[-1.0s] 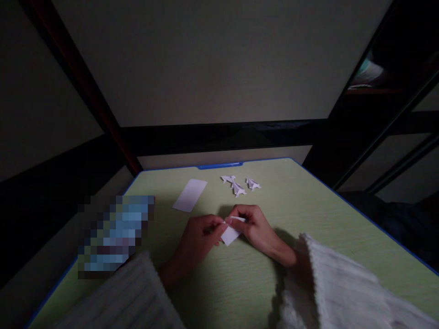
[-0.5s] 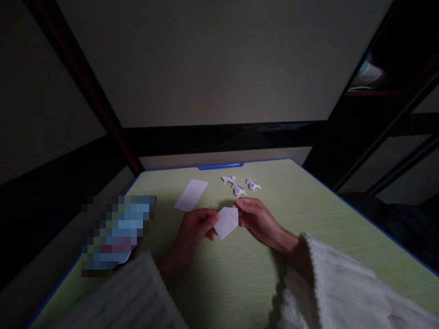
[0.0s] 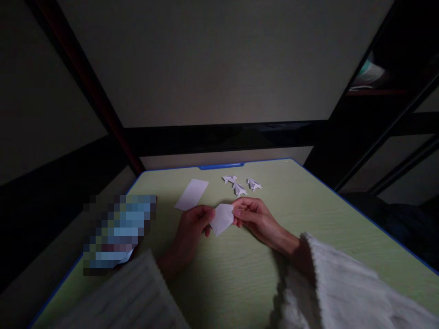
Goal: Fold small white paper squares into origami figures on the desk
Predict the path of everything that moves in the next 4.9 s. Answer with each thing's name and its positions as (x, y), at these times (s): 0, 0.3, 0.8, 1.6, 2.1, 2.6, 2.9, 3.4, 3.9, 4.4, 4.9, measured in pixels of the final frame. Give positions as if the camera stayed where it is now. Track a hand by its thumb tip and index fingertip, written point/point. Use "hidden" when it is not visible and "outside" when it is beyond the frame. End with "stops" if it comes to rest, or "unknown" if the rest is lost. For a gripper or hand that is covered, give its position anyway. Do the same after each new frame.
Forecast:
partly folded white origami paper: (222, 218) (222, 217) (232, 226) (231, 228) (230, 231) (228, 233) (223, 228) (225, 238) (224, 219) (219, 219) (223, 224)
left hand: (216, 212)/(214, 219) (216, 212)/(214, 220) (227, 223)/(227, 230) (227, 221)/(223, 229) (226, 224)/(223, 229) (227, 221)/(226, 230) (223, 219)/(221, 225) (225, 223)/(217, 237) (221, 214)/(219, 222) (219, 211)/(215, 222) (223, 219)/(222, 225)
right hand: (232, 213)/(231, 212) (231, 216)/(229, 211) (237, 217)/(233, 221) (234, 214)/(238, 219) (230, 216)/(234, 233) (228, 221)/(235, 234) (226, 220)/(230, 229) (222, 227)/(232, 238) (226, 214)/(236, 221) (227, 222)/(226, 215) (227, 220)/(226, 223)

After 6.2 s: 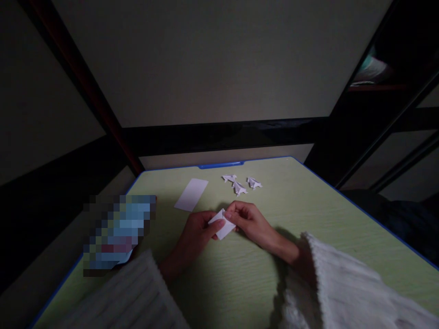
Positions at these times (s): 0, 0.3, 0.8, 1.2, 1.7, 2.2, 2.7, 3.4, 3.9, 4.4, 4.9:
partly folded white origami paper: (222, 224) (222, 225) (225, 234) (220, 219) (228, 223) (219, 212) (221, 216) (218, 215) (213, 213) stops
left hand: (226, 221)/(226, 230) (227, 220)/(227, 229) (230, 229)/(226, 239) (224, 218)/(224, 224) (226, 224)/(224, 235) (226, 222)/(226, 230) (224, 216)/(226, 220) (221, 213)/(224, 213) stops
right hand: (224, 212)/(229, 220) (224, 211)/(230, 223) (223, 218)/(232, 232) (219, 224)/(229, 226) (227, 210)/(232, 208) (225, 215)/(230, 209) (225, 216)/(227, 212) (222, 220)/(223, 224) stops

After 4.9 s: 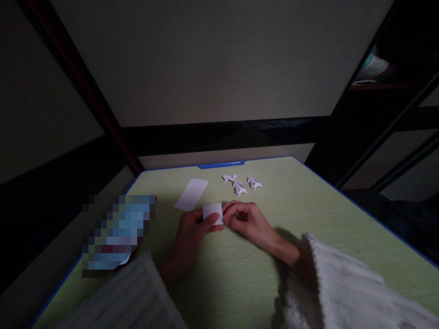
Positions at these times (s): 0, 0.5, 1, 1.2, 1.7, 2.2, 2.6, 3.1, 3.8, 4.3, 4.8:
partly folded white origami paper: (213, 214) (214, 216) (215, 215) (217, 217) (220, 219) (223, 220) (220, 215) (220, 218) (224, 225) stops
left hand: (221, 214)/(223, 213) (222, 216)/(223, 218) (223, 216)/(224, 220) (223, 216)/(224, 220) (225, 220)/(228, 220) (225, 219)/(228, 226) (223, 216)/(221, 222) (222, 216)/(223, 222) (228, 222)/(228, 229) stops
right hand: (225, 221)/(225, 224) (222, 222)/(225, 222) (220, 223)/(227, 224) (221, 225)/(230, 226) (225, 221)/(235, 231) (224, 219)/(230, 236) (218, 228)/(220, 235) (229, 218)/(230, 219) (228, 220)/(228, 221) (224, 217)/(230, 219) (225, 215)/(233, 227)

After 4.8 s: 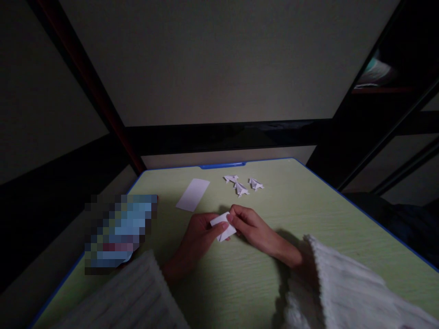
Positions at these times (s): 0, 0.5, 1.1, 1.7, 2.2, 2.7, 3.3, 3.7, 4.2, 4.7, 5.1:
partly folded white origami paper: (224, 227) (224, 232) (224, 221) (232, 224) (233, 227) (226, 225) (226, 227) (226, 229) (228, 227) (222, 223) (220, 218)
left hand: (230, 223)/(229, 233) (230, 228)/(229, 237) (228, 222)/(225, 226) (224, 223)/(230, 218) (229, 227)/(233, 229) (224, 220)/(219, 221) (225, 223)/(218, 223) (226, 223)/(217, 216) (226, 221)/(222, 215) (221, 216)/(214, 230) (219, 215)/(213, 227)
right hand: (227, 216)/(234, 228) (224, 219)/(234, 231) (226, 216)/(233, 221) (230, 210)/(234, 221) (228, 215)/(233, 225) (224, 220)/(231, 228) (224, 225)/(230, 230) (220, 229)/(229, 232) (225, 228)/(231, 231) (220, 232)/(225, 231) (220, 226)/(227, 226)

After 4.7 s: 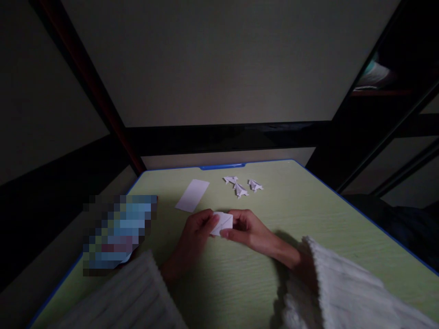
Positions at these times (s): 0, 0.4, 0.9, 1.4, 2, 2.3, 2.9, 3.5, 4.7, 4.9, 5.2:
partly folded white origami paper: (222, 224) (219, 219) (223, 212) (221, 221) (222, 224) (222, 226) (224, 230) (227, 232) (224, 229) (224, 229) (225, 235)
left hand: (220, 217)/(213, 231) (218, 215)/(212, 228) (220, 214)/(219, 229) (224, 219)/(225, 227) (225, 222)/(227, 227) (226, 223)/(227, 229) (226, 225)/(226, 235) (228, 226)/(227, 239) (228, 225)/(223, 235) (227, 225)/(224, 234) (229, 230)/(227, 238)
right hand: (220, 233)/(224, 233) (220, 227)/(226, 227) (229, 212)/(230, 211) (229, 218)/(229, 210) (230, 219)/(230, 219) (231, 222)/(230, 221) (229, 223)/(230, 226) (230, 222)/(230, 225) (226, 215)/(230, 221) (227, 216)/(233, 221) (225, 227)/(235, 237)

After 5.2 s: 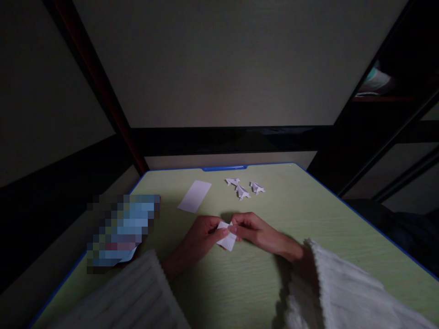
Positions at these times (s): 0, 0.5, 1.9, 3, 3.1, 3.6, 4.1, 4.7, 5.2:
partly folded white origami paper: (227, 236) (229, 236) (223, 224) (224, 222) (223, 221) (223, 223) (222, 222) (223, 226) (221, 223)
left hand: (231, 231)/(229, 239) (232, 231)/(229, 237) (230, 224)/(232, 225) (229, 223)/(231, 223) (229, 223)/(231, 223) (231, 224)/(231, 224) (229, 224)/(230, 224) (229, 224)/(230, 227) (228, 222)/(229, 221)
right hand: (228, 228)/(238, 238) (227, 226)/(239, 239) (229, 223)/(230, 217) (231, 220)/(229, 223) (231, 221)/(230, 224) (231, 223)/(236, 230) (230, 222)/(233, 231) (232, 226)/(231, 233) (228, 224)/(233, 225)

